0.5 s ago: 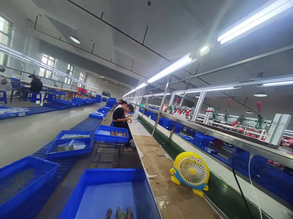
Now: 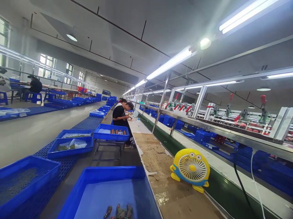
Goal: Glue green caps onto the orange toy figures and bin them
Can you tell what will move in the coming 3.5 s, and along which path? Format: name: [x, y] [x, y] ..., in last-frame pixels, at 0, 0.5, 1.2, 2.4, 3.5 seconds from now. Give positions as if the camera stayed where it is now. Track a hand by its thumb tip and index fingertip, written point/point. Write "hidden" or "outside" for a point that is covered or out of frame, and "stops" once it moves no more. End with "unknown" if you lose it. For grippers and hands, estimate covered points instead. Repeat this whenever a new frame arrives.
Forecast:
orange toy figure: hidden outside hidden hidden [218, 160]

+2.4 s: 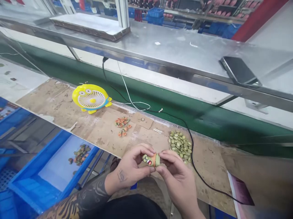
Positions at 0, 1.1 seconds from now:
orange toy figure: [150, 160] outside
green cap: [157, 160] outside
left hand: [155, 171]/[153, 159] outside/[0, 183]
right hand: [158, 166]/[160, 157] outside

